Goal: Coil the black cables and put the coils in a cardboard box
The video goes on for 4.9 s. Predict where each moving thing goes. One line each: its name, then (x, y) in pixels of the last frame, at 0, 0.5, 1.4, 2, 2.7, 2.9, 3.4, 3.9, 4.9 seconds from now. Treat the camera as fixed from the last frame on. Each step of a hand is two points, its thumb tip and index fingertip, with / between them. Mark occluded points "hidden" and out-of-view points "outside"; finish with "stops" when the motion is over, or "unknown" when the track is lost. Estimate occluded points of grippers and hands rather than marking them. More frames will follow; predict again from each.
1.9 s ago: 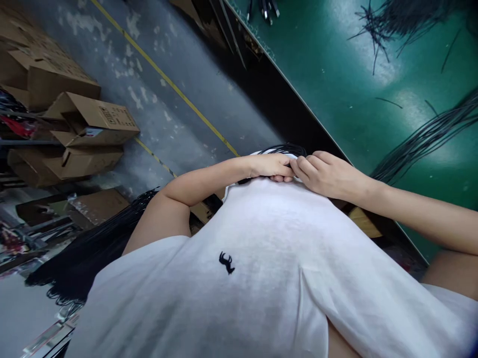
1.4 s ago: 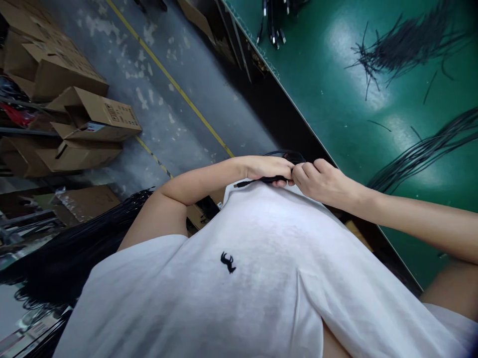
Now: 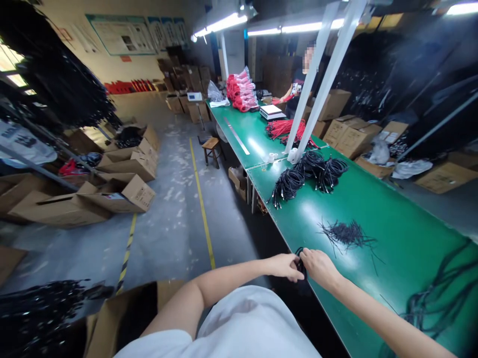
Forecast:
black cable: (300, 265) (300, 271) (302, 259) (318, 246) (308, 212) (307, 188) (293, 188) (291, 187) (295, 179)
left hand: (302, 278)/(299, 264) (302, 275)/(295, 261) (307, 256)/(308, 264) (325, 259)/(316, 257) (302, 211)/(295, 217) (297, 185)/(293, 191) (281, 186)/(282, 191) (277, 182)/(281, 189) (290, 250)/(294, 257)
right hand: (307, 259)/(306, 264) (305, 252)/(304, 260) (306, 260)/(304, 268) (319, 261)/(313, 272) (307, 225)/(305, 226) (301, 199)/(299, 200) (283, 237)/(284, 234) (295, 250)/(296, 251) outside

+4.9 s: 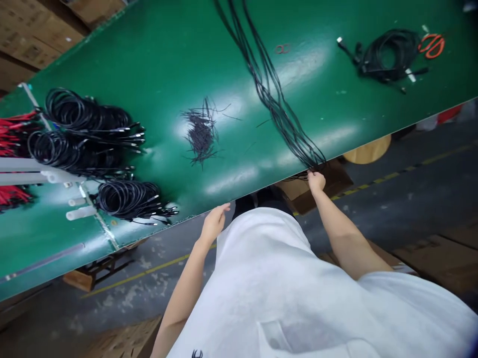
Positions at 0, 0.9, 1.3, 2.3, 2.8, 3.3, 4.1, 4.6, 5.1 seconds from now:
black cable: (302, 147) (316, 138) (348, 206) (252, 221) (214, 228) (237, 260) (242, 278) (241, 261) (235, 268)
left hand: (223, 213)/(230, 205) (253, 216)/(260, 209) (321, 236)/(324, 231) (246, 244)/(251, 248) (187, 289)/(186, 281) (237, 273)/(247, 268) (218, 271)/(226, 256) (221, 259)/(234, 261) (214, 262)/(222, 247)
right hand: (306, 171)/(306, 177) (340, 156)/(335, 158) unknown

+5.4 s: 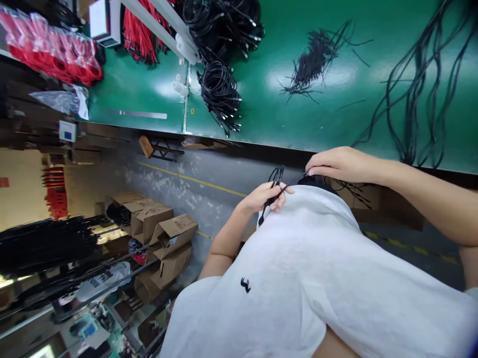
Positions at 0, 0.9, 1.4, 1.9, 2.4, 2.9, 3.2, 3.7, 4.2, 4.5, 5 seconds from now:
black cable: (277, 185) (264, 175) (291, 180) (271, 178) (282, 171) (257, 174) (257, 170) (248, 182) (258, 171) (284, 179) (290, 173)
left hand: (286, 188)/(295, 196) (264, 164)/(272, 167) (291, 175)/(296, 189) (234, 159)/(247, 179) (291, 173)/(296, 180) (231, 160)/(244, 162) (264, 166)/(271, 166) (220, 175)/(236, 176) (274, 168)/(278, 173) (296, 190)/(302, 201) (288, 169)/(287, 183)
right hand: (304, 171)/(305, 175) (301, 199)/(308, 200) (306, 167)/(307, 171) (402, 94)/(396, 96) (312, 165)/(310, 173) (357, 140)/(357, 144) (320, 202)/(323, 205) (351, 136)/(350, 145) (317, 184)/(319, 188) (300, 176)/(293, 167) (292, 168)/(289, 168)

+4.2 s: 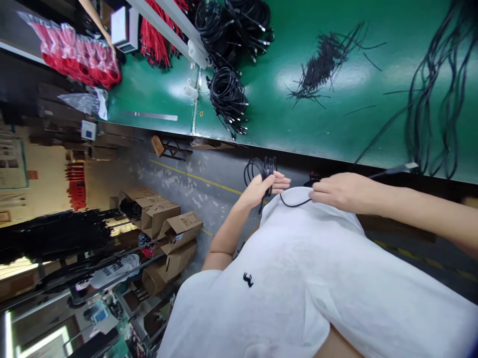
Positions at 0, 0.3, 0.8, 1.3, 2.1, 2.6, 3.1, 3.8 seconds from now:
black cable: (261, 176) (286, 185) (292, 180) (292, 169) (304, 172) (307, 165) (292, 171) (295, 157)
black twist tie: (360, 109) (360, 109) (360, 109) (360, 109) (360, 109) (360, 109) (361, 106) (351, 137)
left hand: (276, 174)/(281, 179) (297, 198)/(303, 208) (289, 177)/(288, 190) (292, 164)/(292, 170) (299, 161)/(308, 185) (311, 171)/(303, 178) (282, 165)/(280, 181) (285, 153)/(287, 168)
right hand: (319, 191)/(322, 196) (302, 183)/(295, 173) (294, 175)/(292, 174) (294, 162)/(291, 163) (310, 171)/(294, 175) (306, 169)/(302, 173) (353, 112)/(357, 109) (348, 140)/(347, 142)

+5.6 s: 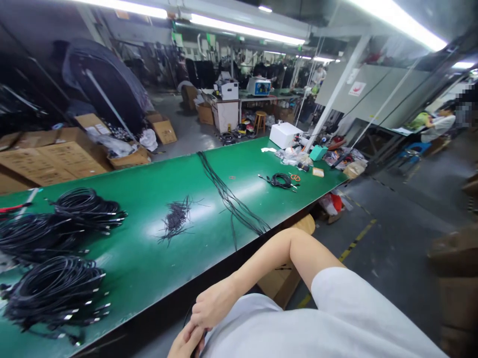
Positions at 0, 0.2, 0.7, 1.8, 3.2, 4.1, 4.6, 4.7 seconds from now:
black cable: (190, 320) (196, 318) (190, 313) (195, 292) (190, 277) (106, 266) (67, 288) (68, 289)
left hand: (208, 320)/(208, 331) (214, 314)/(210, 323) (187, 302)/(188, 287) (203, 288)/(200, 291) (185, 276)/(188, 285) (46, 288)/(66, 279) (29, 302)/(27, 298) (29, 306)/(27, 298)
right hand: (200, 330)/(207, 321) (205, 323)/(216, 321) (184, 300)/(188, 299) (199, 289)/(201, 288) (198, 263)/(205, 269) (145, 249)/(146, 257) (181, 270)/(185, 272) (182, 269)/(185, 271)

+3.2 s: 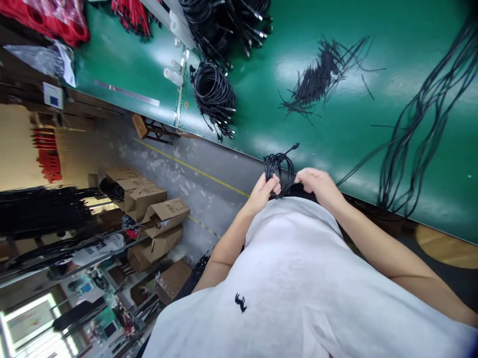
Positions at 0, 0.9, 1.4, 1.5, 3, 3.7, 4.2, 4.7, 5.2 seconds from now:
black cable: (280, 173) (235, 100) (217, 92) (217, 94) (209, 97) stops
black cable: (366, 159) (366, 159) (366, 159) (366, 159) (366, 159) (345, 138) (376, 216) (264, 202) (222, 209)
left hand: (278, 179)/(275, 181) (204, 91)/(213, 92) (201, 88)/(200, 84) (202, 92)/(201, 83) (193, 87)/(200, 91) unknown
right hand: (294, 173)/(295, 179) (265, 110)/(262, 117) (279, 151)/(280, 153) (279, 151)/(280, 153) (303, 183)/(300, 182) (317, 187)/(307, 193) unknown

